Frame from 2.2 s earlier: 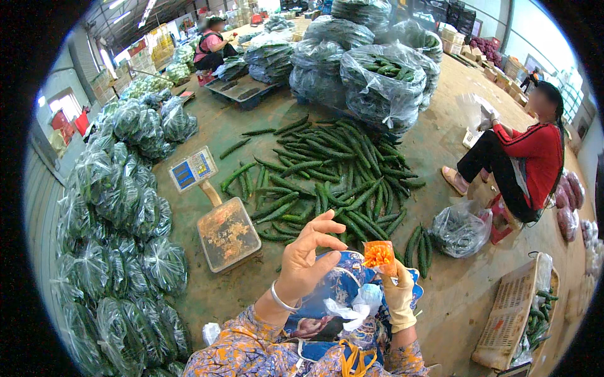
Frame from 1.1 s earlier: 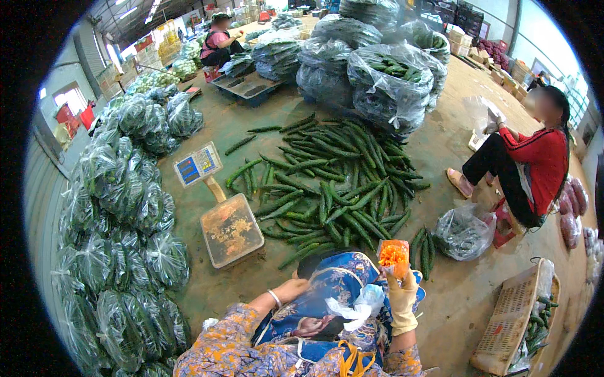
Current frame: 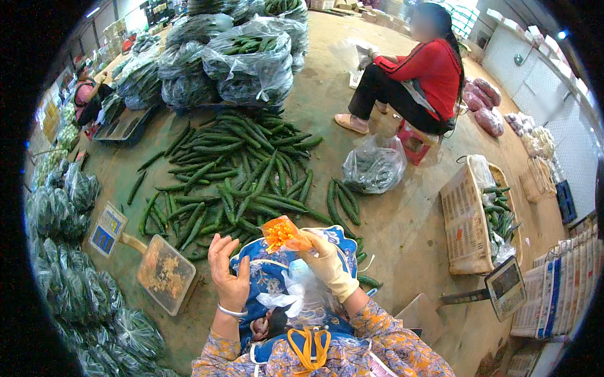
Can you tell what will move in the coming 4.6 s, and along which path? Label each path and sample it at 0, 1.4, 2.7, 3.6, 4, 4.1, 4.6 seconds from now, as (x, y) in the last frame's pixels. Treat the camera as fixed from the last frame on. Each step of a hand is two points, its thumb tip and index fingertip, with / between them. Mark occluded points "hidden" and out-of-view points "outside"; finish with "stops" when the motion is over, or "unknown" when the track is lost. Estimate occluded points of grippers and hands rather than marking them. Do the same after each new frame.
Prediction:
orange snack packet: (284, 235) (295, 225) (313, 221) (325, 220) (327, 221) (325, 221) (310, 229)
small orange snack piece: hidden (277, 240) (273, 252) hidden hidden hidden hidden
left hand: (244, 258)/(236, 243) (270, 245)/(268, 242) (269, 257)/(266, 252) (320, 365)/(326, 358) (307, 306)/(308, 284) (304, 308)/(307, 293) (279, 244)/(280, 235)
right hand: (297, 250)/(297, 231) (304, 243)/(306, 223) (316, 241)/(319, 223) (326, 240)/(331, 224) (328, 240)/(333, 227) (328, 240)/(333, 226) (321, 244)/(324, 225)

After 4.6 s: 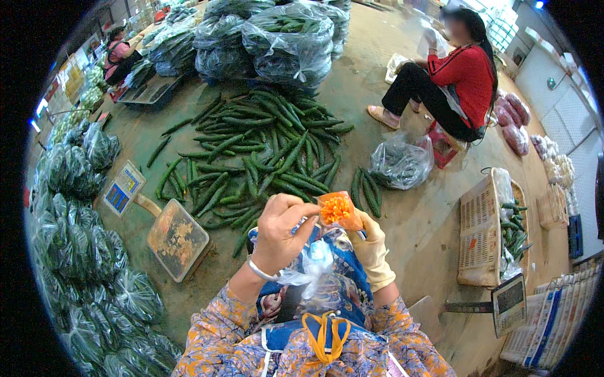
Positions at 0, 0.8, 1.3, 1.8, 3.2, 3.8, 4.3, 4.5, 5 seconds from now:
orange snack packet: (338, 211) (330, 219) (332, 215) (342, 213) (352, 207) (351, 208) (351, 209) (351, 208) (355, 206)
orange snack strips: hidden (317, 214) (303, 207) (284, 228) (257, 362) hidden hidden hidden hidden
left hand: (310, 219)/(313, 210) (307, 213)/(307, 210) (277, 203)/(277, 201) (245, 214)/(240, 218) (227, 354)/(244, 350) outside/(279, 367) outside/(290, 374) outside (263, 286)/(290, 266)

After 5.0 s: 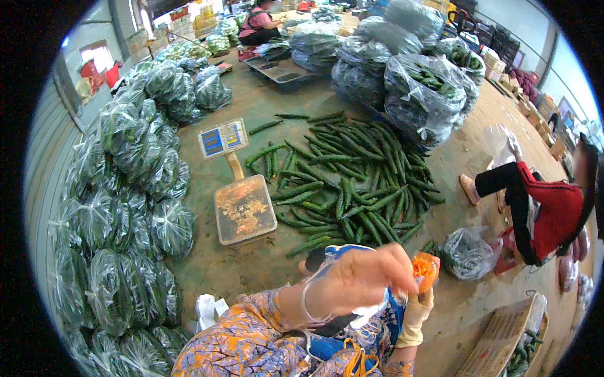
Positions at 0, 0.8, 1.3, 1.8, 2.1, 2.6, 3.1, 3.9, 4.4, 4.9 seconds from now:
orange snack packet: (426, 270) (398, 267) (398, 270) (399, 268) (403, 269) (406, 265) (407, 266) (396, 267) stops
orange snack strips: hidden hidden hidden (402, 254) (399, 355) hidden hidden hidden hidden hidden
left hand: (384, 298)/(405, 292) (392, 261)/(398, 257) (395, 264)/(399, 259) (385, 248)/(387, 247) (389, 327)/(392, 325) (376, 374)/(377, 369) (358, 363)/(370, 352) (383, 254)/(384, 252) (382, 293)/(377, 292) (400, 293)/(410, 285)
right hand: (412, 284)/(417, 277) (396, 283)/(408, 269) stops

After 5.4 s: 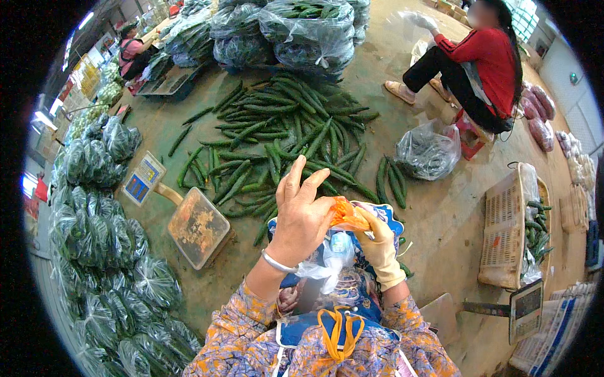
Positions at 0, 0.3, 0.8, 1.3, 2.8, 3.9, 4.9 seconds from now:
orange snack strips: hidden hidden (331, 207) (328, 343) hidden hidden hidden
orange snack strips: hidden hidden hidden hidden hidden (338, 209) (343, 301)
left hand: (329, 211)/(332, 204) (332, 209)/(331, 205) (314, 204)/(310, 202) (299, 312)/(296, 308) (343, 224)/(339, 212) (326, 207)/(323, 205) (320, 273)/(309, 273)

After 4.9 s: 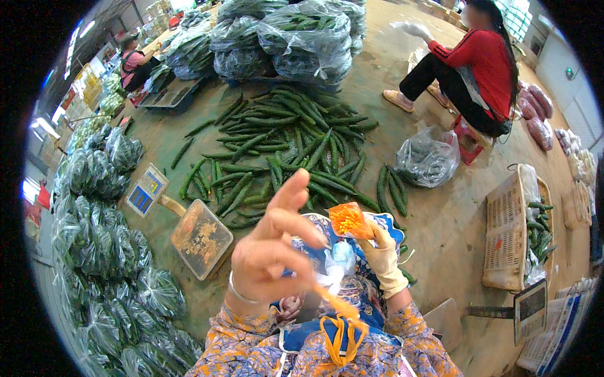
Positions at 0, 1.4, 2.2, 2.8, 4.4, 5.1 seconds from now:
orange snack packet: (349, 221) (347, 219) (343, 225) (345, 223) (366, 214) (365, 214)
orange snack strips: hidden hidden hidden (328, 222) (289, 310) (238, 367)
left hand: (318, 279)/(307, 279) (315, 228)/(316, 222) (322, 230)/(322, 224) (310, 222)/(308, 219) (270, 296)/(263, 294) (212, 350)/(229, 338)

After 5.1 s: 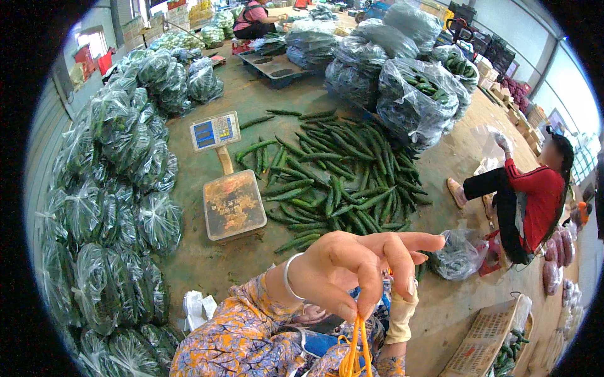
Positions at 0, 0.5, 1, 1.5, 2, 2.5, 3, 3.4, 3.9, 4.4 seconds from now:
orange snack packet: (402, 270) (401, 269) (407, 273) (404, 272) (395, 270) (398, 268) (390, 270) stops
left hand: (344, 326)/(349, 319) (375, 360)/(398, 360) (322, 270)/(315, 251) (278, 292)/(274, 278) (268, 293)/(274, 283) (372, 259)/(377, 255) (388, 260)/(401, 252) (388, 258)/(394, 255) (382, 253)/(385, 252) (388, 365)/(391, 365)

